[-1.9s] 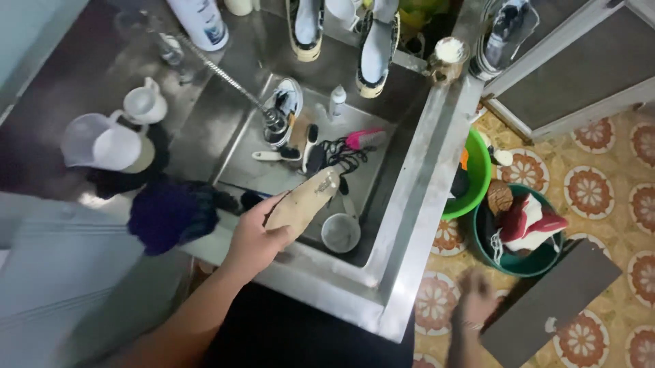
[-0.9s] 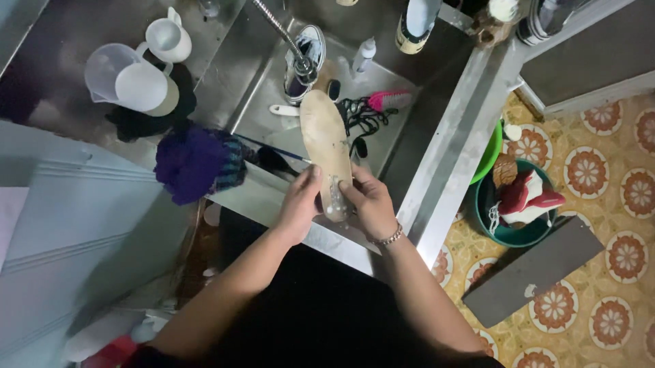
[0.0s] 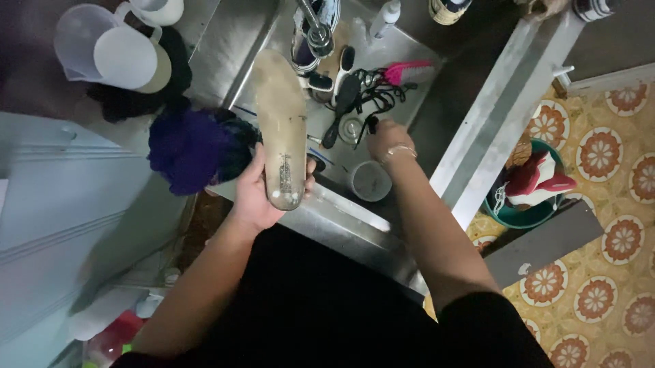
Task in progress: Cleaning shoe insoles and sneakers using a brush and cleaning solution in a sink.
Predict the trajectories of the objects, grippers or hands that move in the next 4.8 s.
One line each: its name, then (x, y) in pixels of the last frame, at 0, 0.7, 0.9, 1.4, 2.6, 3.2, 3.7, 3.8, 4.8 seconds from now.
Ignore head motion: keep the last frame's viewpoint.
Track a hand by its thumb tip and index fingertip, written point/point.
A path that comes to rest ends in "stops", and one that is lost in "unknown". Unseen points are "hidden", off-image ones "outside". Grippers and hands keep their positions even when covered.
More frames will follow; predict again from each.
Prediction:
beige insole: (281, 131) (284, 129) (292, 128) (290, 128) (412, 187) (421, 190) stops
white scrub brush with grey grip: (372, 126) (402, 100) (535, 48) outside (444, 198) (449, 182) (440, 168) (445, 170) (461, 165)
left hand: (257, 143)/(302, 151) (262, 135)/(306, 144) (267, 132)/(311, 145) (266, 130)/(308, 143) (402, 188)/(396, 180) (411, 216)/(403, 192) (409, 214)/(401, 192) (407, 215)/(400, 192) (404, 216)/(397, 187)
right hand: (370, 132)/(379, 125) (406, 122)/(412, 115) (526, 79)/(537, 63) (597, 10)/(593, 6) (443, 213)/(452, 200) (446, 193)/(459, 182) (445, 176)/(460, 171) (443, 180)/(458, 173) (439, 181)/(455, 172)

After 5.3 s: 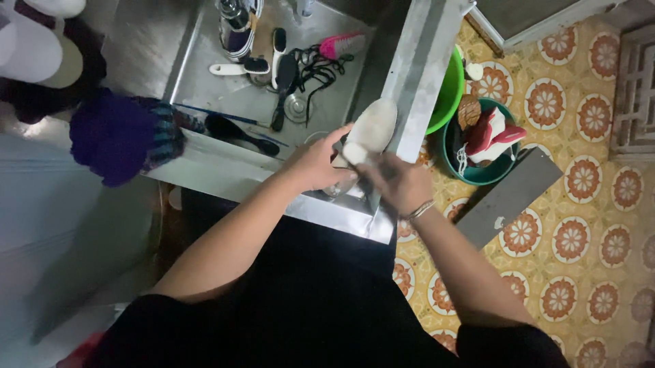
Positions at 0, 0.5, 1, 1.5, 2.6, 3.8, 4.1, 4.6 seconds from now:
beige insole: (364, 143) (364, 147) (365, 153) (364, 150) (363, 154) (366, 154) (365, 156) (362, 160)
white scrub brush with grey grip: (363, 160) (366, 162) (385, 152) (374, 154) (382, 143) (346, 194) (346, 191) (369, 172)
left hand: (355, 178)/(352, 120) (356, 182)/(351, 128) (358, 197)/(353, 133) (355, 199)/(353, 129) (357, 196)/(353, 131) (338, 215)/(353, 153) (339, 213)/(353, 155) (338, 220)/(351, 159)
right hand: (371, 162)/(384, 152) (375, 163)/(388, 156) (374, 168)/(389, 161) (364, 170)/(380, 164) (374, 154)/(390, 146) (349, 197)/(367, 186) (349, 194)/(368, 182) (363, 188)/(377, 175)

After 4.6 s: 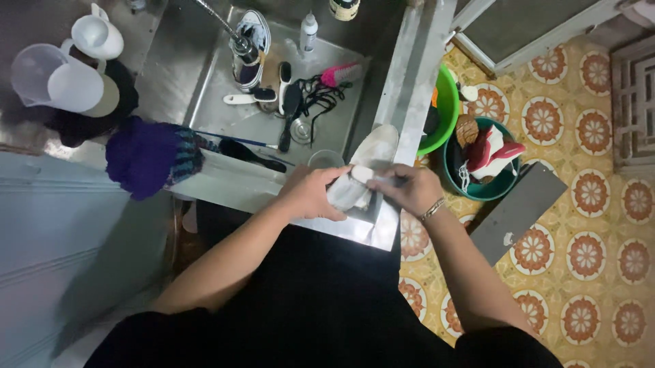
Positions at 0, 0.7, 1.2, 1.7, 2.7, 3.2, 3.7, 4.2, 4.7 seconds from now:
white scrub brush with grey grip: (372, 178) (361, 182) (373, 178) (353, 201) (375, 171) (362, 191) (352, 204) (354, 198) (375, 181)
right hand: (366, 193)/(379, 181) (359, 189)/(366, 181) (362, 193)/(374, 184) (358, 204)/(369, 194) (364, 187)/(378, 178) (356, 199)/(370, 189) (361, 197)/(375, 194) (358, 199)/(369, 193) (363, 198)/(376, 195)

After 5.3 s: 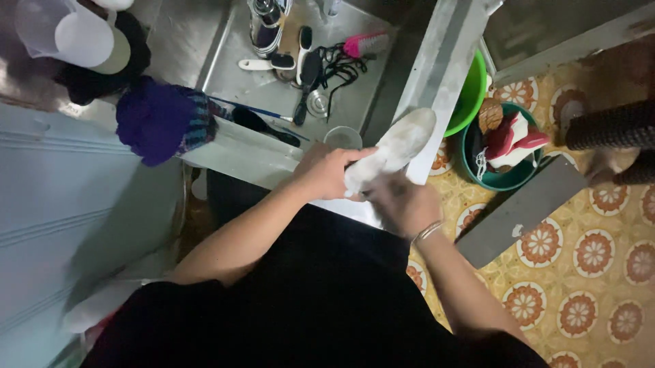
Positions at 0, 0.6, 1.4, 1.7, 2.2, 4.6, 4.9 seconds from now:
beige insole: (390, 152) (394, 151) (396, 149) (393, 150) (392, 155) (360, 73) (360, 73)
white scrub brush with grey grip: (377, 185) (366, 188) (363, 179) (365, 174) (409, 159) (385, 180) (391, 158)
black and white canvas sneaker: (268, 25) (268, 25) (268, 25) (268, 25) (268, 25) (289, 39) (307, 67)
left hand: (361, 200)/(379, 149) (365, 202)/(379, 147) (360, 203)/(374, 154) (360, 202)/(372, 149) (364, 206)/(369, 153) (282, 59)/(287, 57) (295, 106)/(307, 106)
right hand: (380, 184)/(396, 179) (377, 183)/(391, 179) (369, 180)/(385, 172) (372, 178)/(389, 171) (390, 176)/(405, 170) (385, 192)/(395, 184) (388, 164)/(401, 156)

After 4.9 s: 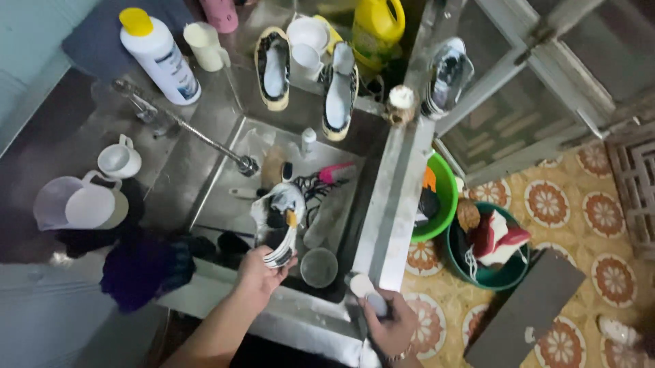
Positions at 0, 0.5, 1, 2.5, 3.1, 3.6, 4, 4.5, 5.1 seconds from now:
beige insole: (272, 169) (272, 169) (272, 169) (281, 247) (275, 298) (294, 247) (299, 248) (299, 248) (335, 314)
white scrub brush with grey grip: (367, 293) (394, 311) (398, 300) hidden (337, 270) (441, 113) (429, 94) (434, 85) (394, 301)
black and white canvas sneaker: (280, 222) (397, 214) (413, 208) stops
left hand: (273, 248)/(285, 246) (379, 252)/(384, 258) (378, 244)/(366, 254) (250, 284)/(256, 263) (251, 327)/(258, 317) (273, 276)/(268, 250) (283, 270)/(278, 251) (282, 267)/(278, 250) (311, 331)/(320, 308)
right hand: (365, 301)/(377, 291) (388, 316)/(393, 314) (392, 309)/(399, 304) (330, 274)/(331, 266) (347, 275)/(350, 267) (438, 121)/(451, 115) (427, 94)/(436, 94) (441, 87)/(441, 95) (401, 313)/(407, 299)

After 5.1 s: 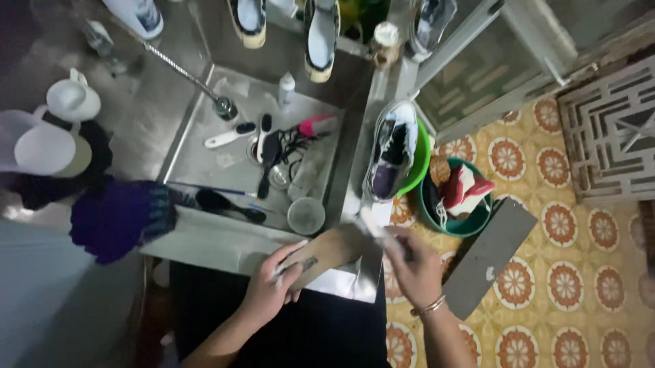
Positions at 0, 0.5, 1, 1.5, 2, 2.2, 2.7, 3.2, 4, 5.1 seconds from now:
white scrub brush with grey grip: (380, 231) (366, 253) (340, 252) (364, 227) (353, 249) (331, 268) (324, 276) (342, 248) (331, 272) (329, 277)
left hand: (300, 266)/(307, 247) (308, 274)/(311, 252) (315, 278)/(315, 255) (312, 278)/(315, 256) (309, 274)/(310, 250) (310, 273)/(308, 246) (324, 288)/(305, 244) (324, 284)/(309, 247) (319, 282)/(310, 248) (318, 282)/(308, 255)
right hand: (387, 240)/(391, 228) (359, 265)/(368, 259) (347, 270)/(354, 250) (359, 242)/(366, 240) (351, 260)/(360, 251) (338, 273)/(346, 261) (330, 282)/(341, 269) (338, 265)/(348, 256) (328, 276)/(340, 267) (332, 276)/(343, 268)

